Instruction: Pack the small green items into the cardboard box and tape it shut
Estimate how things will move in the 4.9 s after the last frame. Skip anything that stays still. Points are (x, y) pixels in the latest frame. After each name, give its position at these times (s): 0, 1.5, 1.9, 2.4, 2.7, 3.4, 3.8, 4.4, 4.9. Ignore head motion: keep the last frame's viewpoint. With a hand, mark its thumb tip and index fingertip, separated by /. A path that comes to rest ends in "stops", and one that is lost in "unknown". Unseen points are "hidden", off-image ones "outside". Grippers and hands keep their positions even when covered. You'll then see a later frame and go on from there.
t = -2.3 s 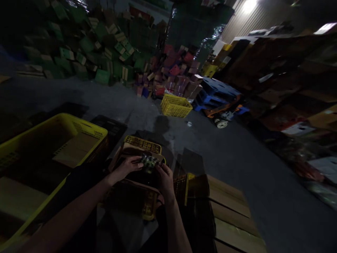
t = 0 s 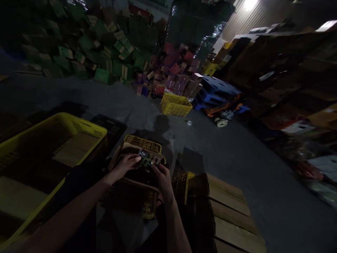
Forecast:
left hand: (141, 157)/(141, 157) (139, 155)/(141, 157) (141, 162)/(141, 152) (141, 160)/(142, 157) (143, 162)/(144, 158) (139, 157)/(143, 156) (140, 159)/(139, 148) (143, 164)/(142, 157) (142, 163)/(141, 160)
right hand: (152, 165)/(151, 161) (150, 170)/(150, 161) (156, 163)/(156, 158) (151, 166)/(151, 162) (149, 166)/(149, 161) (148, 170)/(149, 160) (156, 165)/(157, 156) (156, 163)/(156, 164) (156, 162)/(155, 161)

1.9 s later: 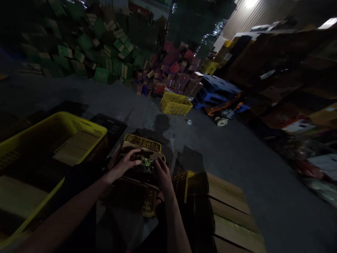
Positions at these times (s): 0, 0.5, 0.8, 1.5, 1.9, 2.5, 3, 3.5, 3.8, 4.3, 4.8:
left hand: (141, 161)/(141, 151) (141, 159)/(142, 156) (143, 161)/(144, 157) (139, 156)/(143, 155) (140, 158)/(139, 147) (143, 163)/(142, 156) (142, 162)/(141, 159) (141, 160)/(139, 157) (143, 164)/(144, 155) stops
right hand: (156, 162)/(157, 157) (151, 165)/(151, 161) (149, 165)/(149, 160) (148, 169)/(149, 159) (156, 164)/(157, 155) (157, 162)/(156, 163) (156, 161)/(155, 160) (150, 164)/(151, 160) (150, 165)/(151, 159) (150, 166)/(151, 159) (150, 168)/(151, 160)

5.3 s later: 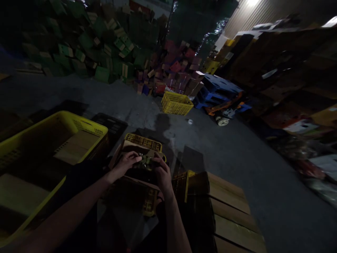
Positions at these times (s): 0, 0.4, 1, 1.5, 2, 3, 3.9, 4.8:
left hand: (142, 157)/(139, 158) (143, 159)/(141, 151) (144, 159)/(143, 153) (144, 159)/(144, 156) (143, 158)/(144, 155) (139, 155)/(142, 154) (140, 158)/(140, 153) (144, 162)/(146, 155)

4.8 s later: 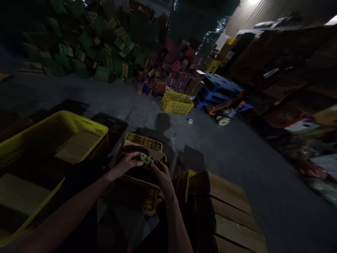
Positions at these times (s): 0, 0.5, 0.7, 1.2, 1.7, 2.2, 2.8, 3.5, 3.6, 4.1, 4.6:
left hand: (144, 162)/(146, 155) (139, 155)/(143, 153) (138, 154)/(144, 155) (140, 155)/(143, 154) (139, 158)/(141, 158) (140, 154)/(142, 148) (143, 161)/(144, 152) (144, 167)/(146, 158) (144, 168)/(146, 158) (145, 168)/(146, 151) (142, 158)/(146, 154)
right hand: (151, 163)/(151, 158) (152, 164)/(154, 158) (151, 166)/(152, 159) (153, 165)/(153, 159) (153, 163)/(153, 160) (158, 160)/(156, 156) (147, 168)/(147, 161) (149, 166)/(148, 163) (149, 167)/(149, 164) (152, 167)/(153, 167) (155, 167)/(156, 168)

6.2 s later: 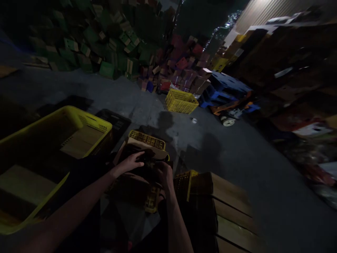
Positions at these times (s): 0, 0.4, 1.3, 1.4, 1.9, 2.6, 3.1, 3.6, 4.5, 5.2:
left hand: (144, 163)/(145, 152) (147, 160)/(148, 155) (146, 159)/(150, 148) (146, 162)/(151, 149) (147, 159)/(150, 153) (145, 153)/(145, 152) (146, 155)/(147, 154) (144, 152)/(143, 153) (144, 154)/(144, 152) (147, 158)/(145, 156)
right hand: (157, 167)/(154, 164) (159, 162)/(159, 158) (159, 161)/(157, 159) (158, 161)/(155, 160) (158, 160)/(154, 159) (157, 160)/(154, 159) (158, 158)/(156, 158) (155, 164)/(154, 156) (159, 159)/(159, 161) (163, 159)/(162, 162)

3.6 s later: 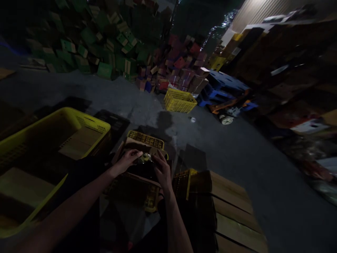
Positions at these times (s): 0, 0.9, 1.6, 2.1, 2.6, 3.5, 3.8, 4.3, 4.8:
left hand: (142, 152)/(141, 153) (142, 154)/(143, 152) (146, 158)/(143, 156) (143, 154)/(141, 154) (144, 153)/(143, 150) (145, 157)/(146, 151) (146, 161)/(145, 144) (147, 159)/(147, 152) (144, 151)/(143, 149)
right hand: (153, 163)/(152, 155) (158, 159)/(158, 161) (161, 158)/(161, 161) (158, 158)/(157, 159) (159, 159)/(158, 162) (156, 158)/(153, 156) (160, 158)/(155, 160) (154, 158)/(149, 164) (150, 162)/(150, 157)

